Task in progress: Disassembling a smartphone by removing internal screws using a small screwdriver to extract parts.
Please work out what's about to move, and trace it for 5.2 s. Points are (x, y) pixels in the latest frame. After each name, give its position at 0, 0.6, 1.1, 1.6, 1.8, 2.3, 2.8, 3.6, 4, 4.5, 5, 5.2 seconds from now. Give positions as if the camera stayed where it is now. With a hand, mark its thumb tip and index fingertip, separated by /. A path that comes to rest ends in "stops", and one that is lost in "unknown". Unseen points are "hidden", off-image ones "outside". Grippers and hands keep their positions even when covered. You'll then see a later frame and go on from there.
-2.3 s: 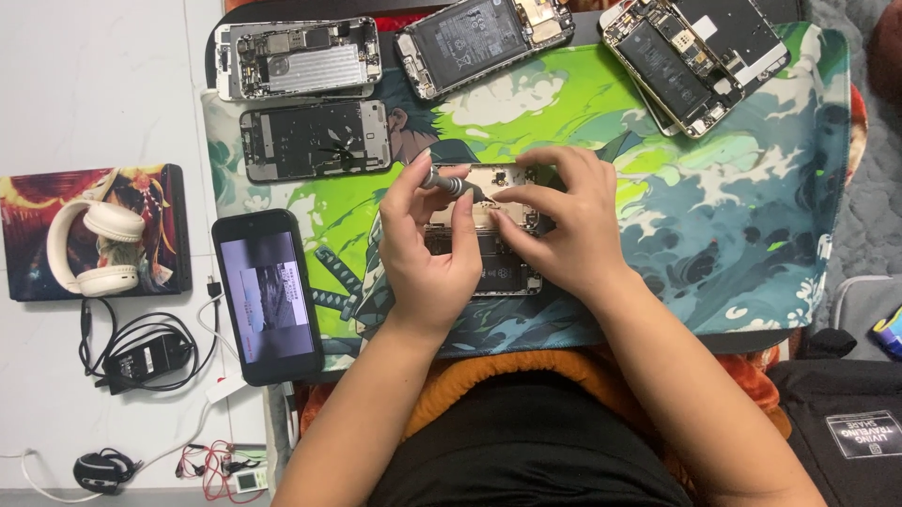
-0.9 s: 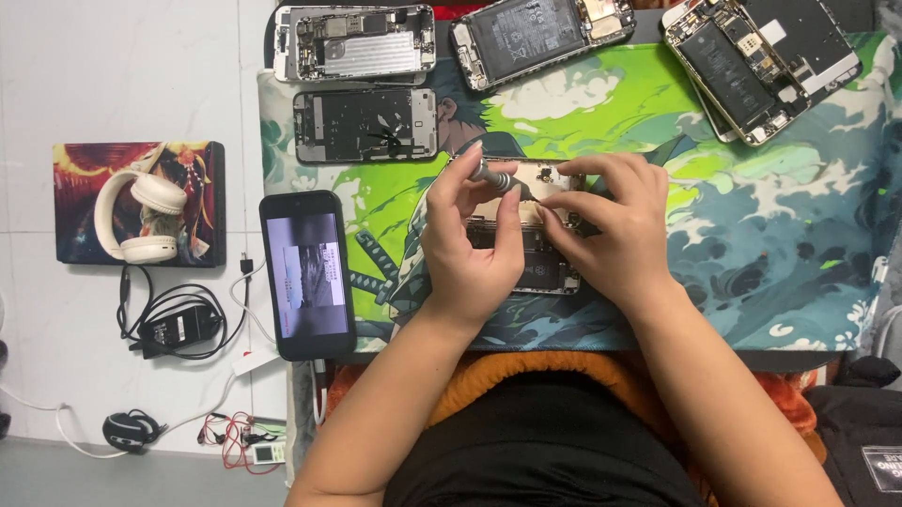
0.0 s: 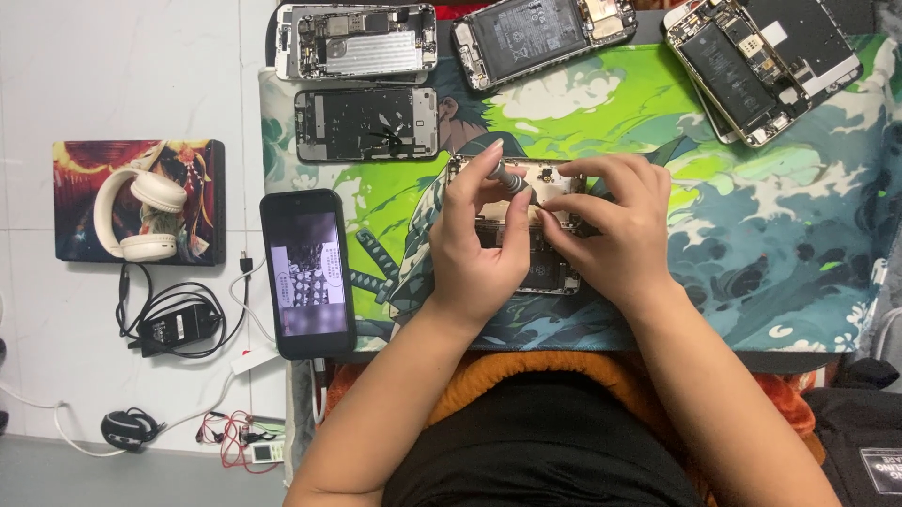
small gray precision screwdriver: (513, 182) (517, 183) (511, 182) (511, 203) (525, 230) (566, 245) (567, 236) hidden hidden hidden hidden hidden
left hand: (522, 193)/(493, 144) (526, 193)/(504, 145) (521, 195)/(488, 143) (526, 216)/(487, 164) (535, 242)/(507, 193) (572, 259)/(571, 225) (570, 252)/(566, 215) (577, 272)/(612, 252) (579, 263)/(611, 256) (594, 255)/(607, 251) (611, 270)/(608, 252) (586, 254)/(604, 249)
right hand: (545, 200)/(550, 208) (544, 201)/(551, 209) (545, 205)/(549, 211) (607, 239)/(608, 241) (681, 223)/(659, 264) (571, 292)/(578, 213) (569, 287)/(579, 214) (578, 281)/(584, 220) (578, 285)/(584, 225) (575, 287)/(583, 219) stops

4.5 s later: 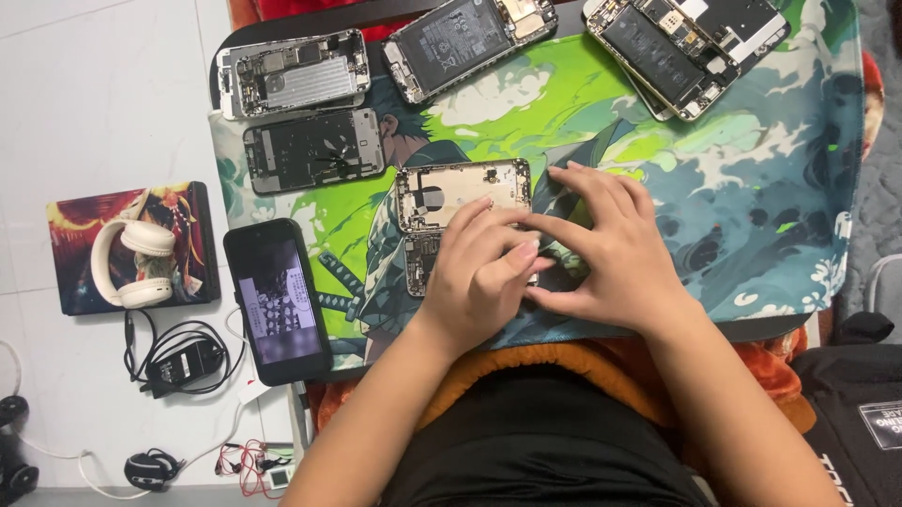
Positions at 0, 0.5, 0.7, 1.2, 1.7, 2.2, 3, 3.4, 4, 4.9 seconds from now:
small gray precision screwdriver: hidden hidden hidden hidden hidden hidden (439, 179) (429, 184) (421, 188) (420, 191)
left hand: (541, 248)/(532, 248) (560, 261)/(537, 248) (533, 249)/(534, 246) (547, 242)/(539, 243) (532, 263)/(558, 257) (519, 252)/(528, 256) (458, 190)/(406, 150) (449, 189)/(378, 155) (443, 193)/(370, 158) (444, 194)/(371, 160)
right hand: (532, 281)/(528, 214) (539, 281)/(528, 213) (535, 278)/(527, 212) (541, 280)/(526, 212) (530, 286)/(529, 215) (521, 290)/(525, 221) (523, 291)/(523, 218) (490, 226)/(493, 204) (480, 213)/(486, 204) (481, 209)/(482, 207)

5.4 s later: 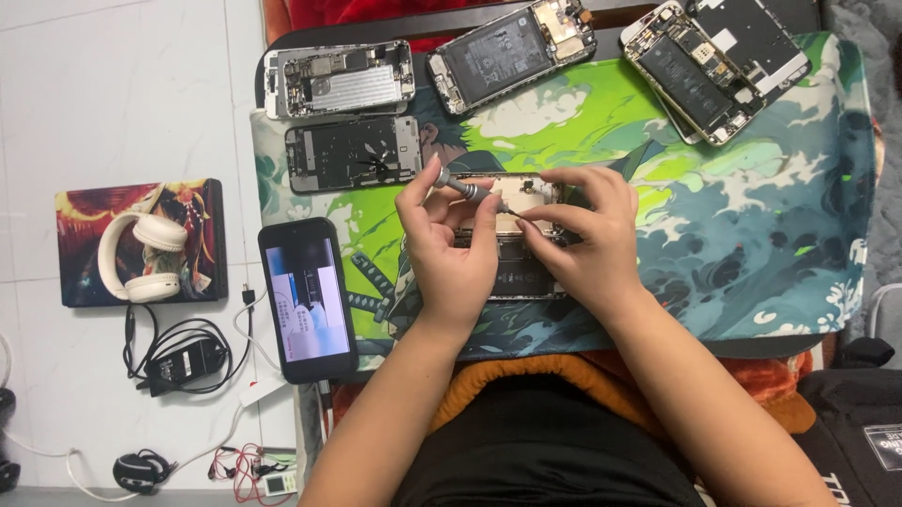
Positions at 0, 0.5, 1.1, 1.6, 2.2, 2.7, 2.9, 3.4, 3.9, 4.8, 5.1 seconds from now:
small gray precision screwdriver: (474, 192) (474, 191) (480, 200) (537, 238) (553, 248) (573, 268) (572, 275) hidden hidden hidden hidden
left hand: (494, 198)/(434, 159) (496, 199)/(434, 159) (499, 205)/(437, 166) (552, 256)/(526, 213) (564, 262)/(554, 226) (586, 280)/(598, 273) (592, 288)/(601, 280) (579, 279)/(594, 275) (595, 269)/(597, 265) (586, 270)/(587, 269) (585, 269)/(585, 265)
right hand: (521, 215)/(524, 216) (520, 218)/(527, 213) (557, 234)/(560, 229) (562, 301)/(570, 206) (566, 288)/(560, 223) (574, 284)/(560, 223) (576, 282)/(565, 224) (574, 286)/(568, 228) (570, 290)/(557, 226) stops

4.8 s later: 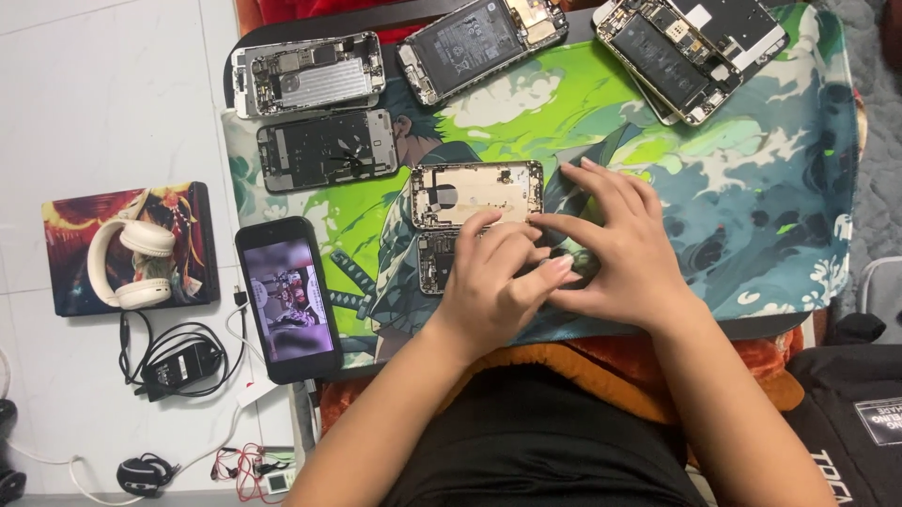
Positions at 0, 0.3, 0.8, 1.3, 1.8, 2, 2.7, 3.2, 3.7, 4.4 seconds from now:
small gray precision screwdriver: hidden hidden (501, 253) (457, 195) (461, 194) (461, 194) (443, 203) stops
left hand: (565, 263)/(561, 264) (564, 262)/(559, 260) (523, 256)/(522, 242) (481, 204)/(434, 182) (483, 203)/(440, 180) (482, 205)/(438, 179) (464, 204)/(398, 183) stops
right hand: (548, 283)/(537, 218) (549, 283)/(534, 219) (536, 291)/(533, 217) (534, 292)/(532, 219) (534, 292)/(529, 219) (534, 292)/(529, 219) (498, 212)/(502, 211) stops

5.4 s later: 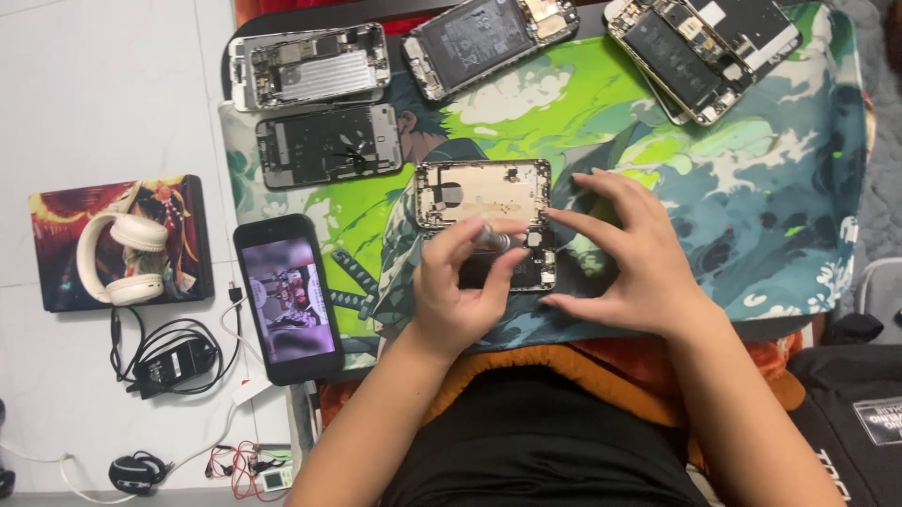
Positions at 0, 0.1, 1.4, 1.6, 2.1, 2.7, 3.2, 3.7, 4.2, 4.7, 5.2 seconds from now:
small gray precision screwdriver: (498, 242) (520, 251) (542, 258) (549, 261) (560, 272) hidden hidden hidden hidden (457, 213) (463, 188)
left hand: (525, 251)/(480, 217) (546, 257)/(516, 225) (558, 264)/(553, 238) (558, 268)/(561, 244) (564, 274)/(571, 254) (561, 280)/(570, 267) (565, 277)/(568, 266) (568, 288)/(587, 275) (569, 276)/(584, 276) (481, 212)/(419, 191) (486, 190)/(431, 168)

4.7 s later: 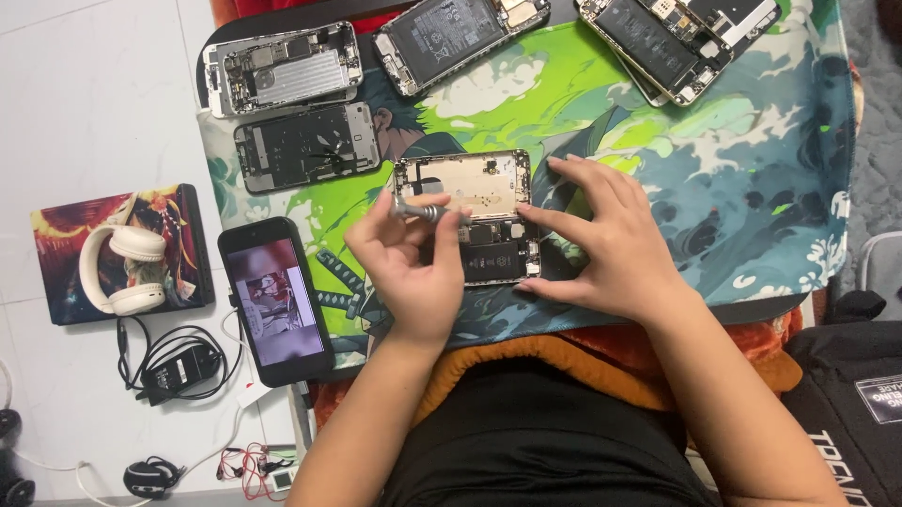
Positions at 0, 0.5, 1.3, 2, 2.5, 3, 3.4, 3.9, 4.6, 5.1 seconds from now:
small gray precision screwdriver: (430, 213) (434, 187) (434, 196) (432, 201) (436, 202) (436, 203) (441, 205) (444, 206) (442, 207) (446, 213)
left hand: (455, 210)/(388, 192) (459, 187)/(399, 169) (460, 194)/(401, 176) (453, 197)/(388, 175) (456, 200)/(394, 178) (459, 201)/(394, 178) (462, 205)/(397, 177) (466, 209)/(402, 179) (464, 208)/(401, 181) (471, 216)/(413, 189)
right hand: (520, 278)/(520, 210) (520, 281)/(518, 209) (519, 284)/(517, 212) (495, 232)/(498, 226) (500, 229)/(502, 228) (501, 231)/(503, 228) (502, 231)/(504, 228) (501, 234)/(502, 230) (504, 235)/(506, 227) (517, 267)/(514, 216)

